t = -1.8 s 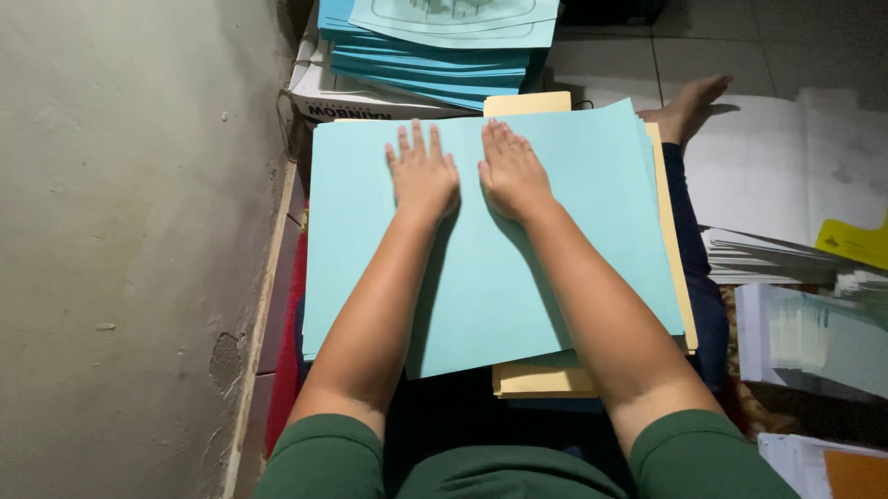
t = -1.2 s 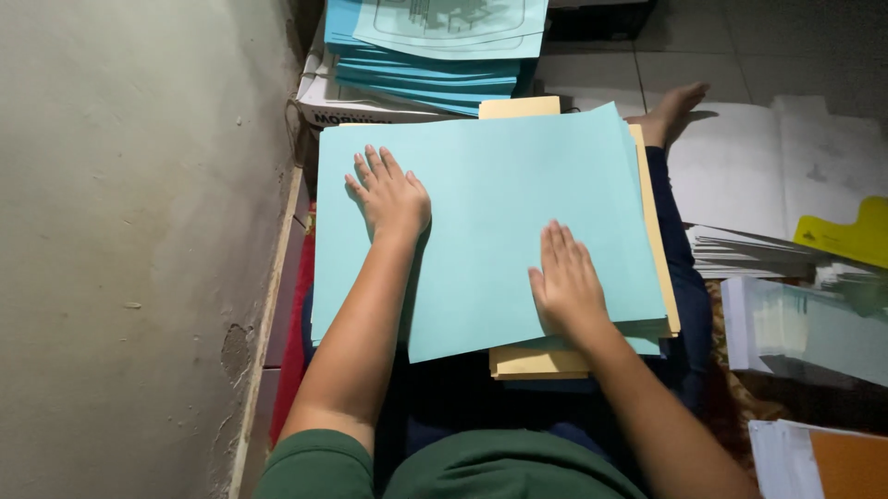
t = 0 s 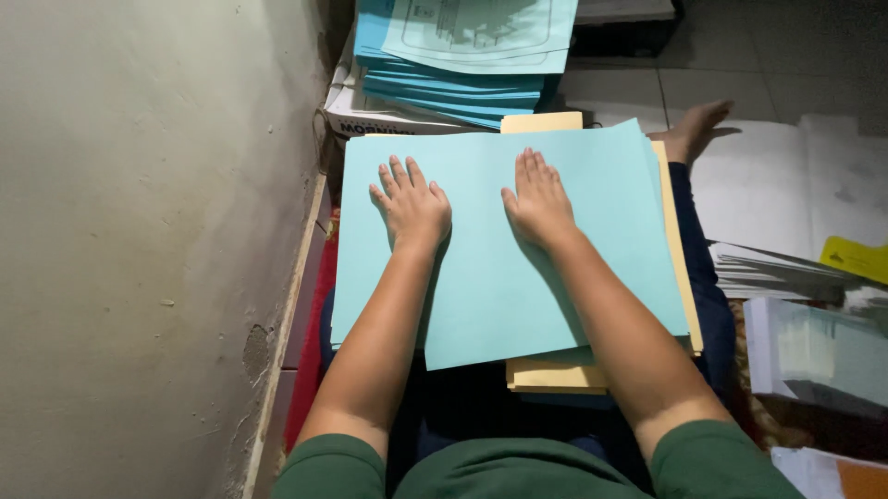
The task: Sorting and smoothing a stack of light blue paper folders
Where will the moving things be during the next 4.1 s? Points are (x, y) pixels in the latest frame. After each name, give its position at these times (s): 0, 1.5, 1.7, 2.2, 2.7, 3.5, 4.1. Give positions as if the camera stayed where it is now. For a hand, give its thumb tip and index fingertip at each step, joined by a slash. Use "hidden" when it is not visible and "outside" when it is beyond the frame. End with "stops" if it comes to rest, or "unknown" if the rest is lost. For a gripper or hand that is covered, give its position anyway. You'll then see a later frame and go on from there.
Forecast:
light blue paper folder with printed cover: (497, 244) (605, 174) (619, 163) (484, 238) (512, 170) (479, 42) (479, 42)
left hand: (433, 185)/(408, 162) (503, 350)/(512, 325) (492, 292)/(500, 261) (490, 270)/(480, 285) (444, 222)/(484, 251) (478, 232)/(482, 240) (477, 255)/(477, 241)
right hand: (502, 192)/(520, 159) (689, 258)/(686, 202) (641, 271)/(576, 218) (628, 318)/(642, 280) (607, 274)/(627, 242) (579, 74)/(592, 54) (659, 280)/(673, 260)

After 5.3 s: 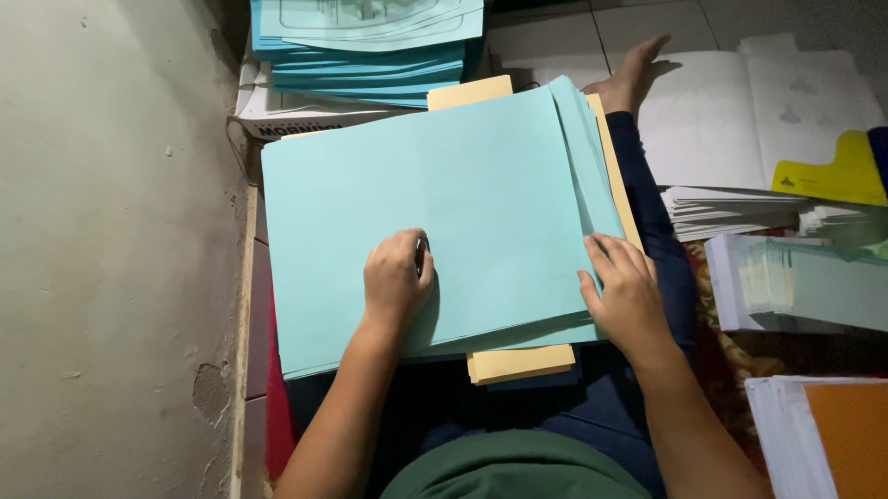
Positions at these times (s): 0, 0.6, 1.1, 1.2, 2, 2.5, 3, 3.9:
light blue paper folder with printed cover: (433, 225) (437, 231) (428, 233) (402, 235) (381, 242) stops
left hand: (424, 253)/(423, 241) (340, 260)/(325, 239) (257, 288)/(252, 287) (231, 295)/(225, 298) (510, 224)/(507, 185) (504, 215)/(495, 177) stops
right hand: (579, 272)/(584, 239) (609, 266)/(606, 226) (607, 271)/(597, 230) (586, 282)/(572, 238) (543, 313)/(519, 268) (529, 263)/(510, 222) (502, 206)/(499, 168) (495, 162)/(488, 126)

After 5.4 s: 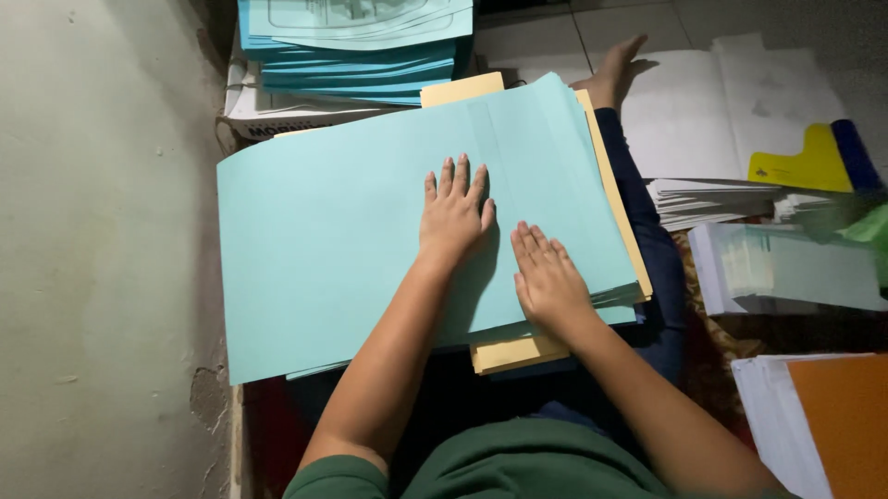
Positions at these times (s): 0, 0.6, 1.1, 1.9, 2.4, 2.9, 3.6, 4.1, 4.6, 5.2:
light blue paper folder with printed cover: (375, 238) (375, 238) (369, 233) (375, 235) (371, 237) (445, 213) (430, 231) stops
left hand: (492, 203)/(483, 168) (485, 202)/(481, 166) (490, 202)/(482, 168) (490, 202)/(482, 167) (487, 196)/(477, 168) (441, 228)/(454, 216) (369, 253)/(361, 248) (378, 251)/(340, 218) (475, 223)/(460, 185) (480, 201)/(471, 167)
right hand: (517, 277)/(512, 235) (487, 138)/(484, 104) (526, 298)/(517, 257) (510, 233)/(502, 190) (530, 278)/(531, 252) (647, 224)/(648, 218) (533, 270)/(530, 251) (525, 247)/(527, 224) (511, 259)/(510, 237) (502, 245)/(506, 245)

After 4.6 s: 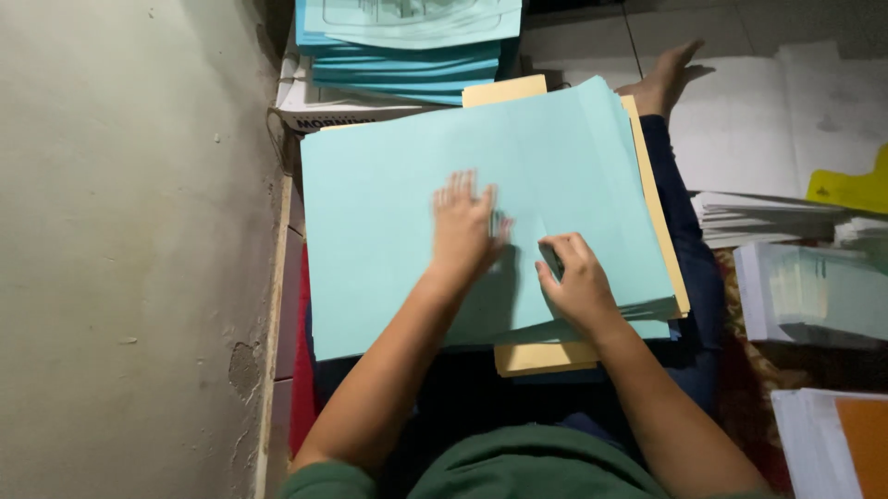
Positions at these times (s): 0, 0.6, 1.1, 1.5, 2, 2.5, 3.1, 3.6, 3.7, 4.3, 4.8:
left hand: (505, 227)/(492, 189) (511, 205)/(505, 170) (502, 203)/(493, 165) (504, 200)/(495, 164) (503, 201)/(495, 166) (499, 199)/(489, 162) (479, 265)/(461, 226) (409, 157)/(382, 134) (406, 146)/(378, 126) (432, 218)/(411, 187) (431, 218)/(412, 189)
right hand: (539, 265)/(539, 243) (531, 251)/(534, 251) (512, 214)/(510, 175) (522, 246)/(520, 205) (515, 219)/(516, 178) (494, 157)/(495, 118) (515, 224)/(520, 184) (516, 224)/(520, 183) (515, 223)/(519, 182) (433, 206)/(428, 169) (505, 190)/(511, 154)

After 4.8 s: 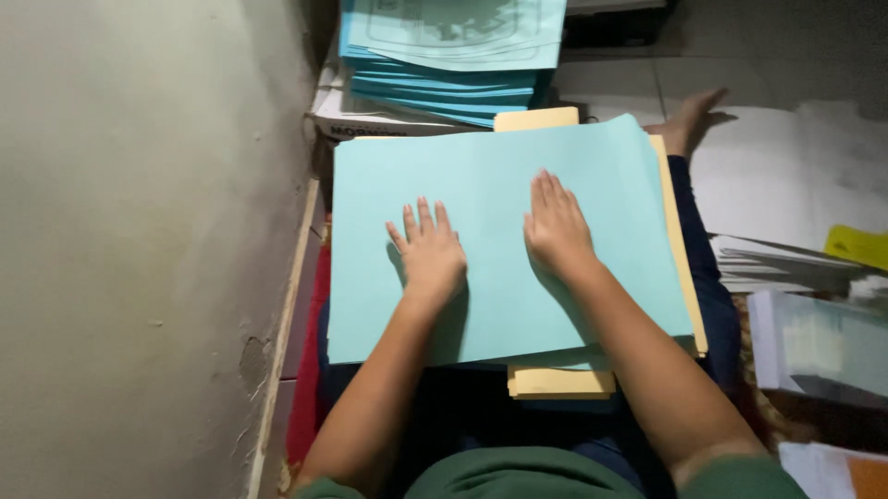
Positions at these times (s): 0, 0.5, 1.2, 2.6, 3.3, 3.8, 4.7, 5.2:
left hand: (454, 236)/(438, 206) outside/(687, 497) (457, 220)/(429, 192) (444, 222)/(420, 193) (439, 165)/(407, 143) (461, 281)/(428, 245) (449, 204)/(409, 177) (452, 199)/(423, 171)
right hand: (528, 216)/(537, 181) (542, 286)/(549, 245) (515, 248)/(539, 209) (508, 179)/(521, 147) (544, 297)/(553, 253) (543, 299)/(553, 254) (521, 229)/(538, 186) (515, 192)/(535, 156)

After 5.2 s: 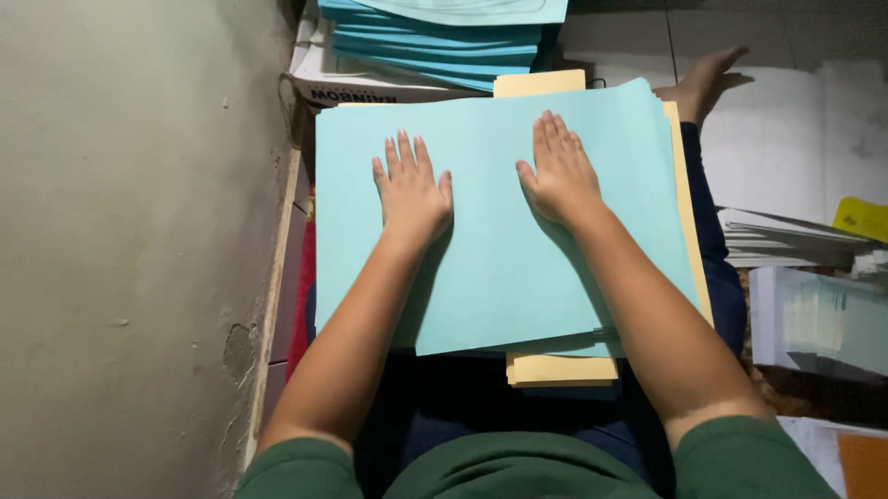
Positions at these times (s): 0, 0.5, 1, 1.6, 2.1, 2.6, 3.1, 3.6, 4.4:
light blue paper folder with printed cover: (491, 222) (494, 238) (484, 225) (482, 285) (510, 300) (460, 218) (505, 114) outside outside
left hand: (448, 175)/(417, 143) (491, 344)/(456, 287) (438, 320)/(450, 282) (484, 365)/(495, 356) (371, 283)/(377, 291) (398, 292)/(380, 288) (404, 245)/(420, 222) (441, 253)/(447, 240) (423, 263)/(372, 237)
right hand: (516, 167)/(539, 126) (543, 304)/(564, 257) (677, 263)/(626, 250) (596, 311)/(596, 265) (667, 259)/(620, 257) (597, 296)/(595, 267) (606, 212)/(622, 183) outside (650, 267)/(683, 238)

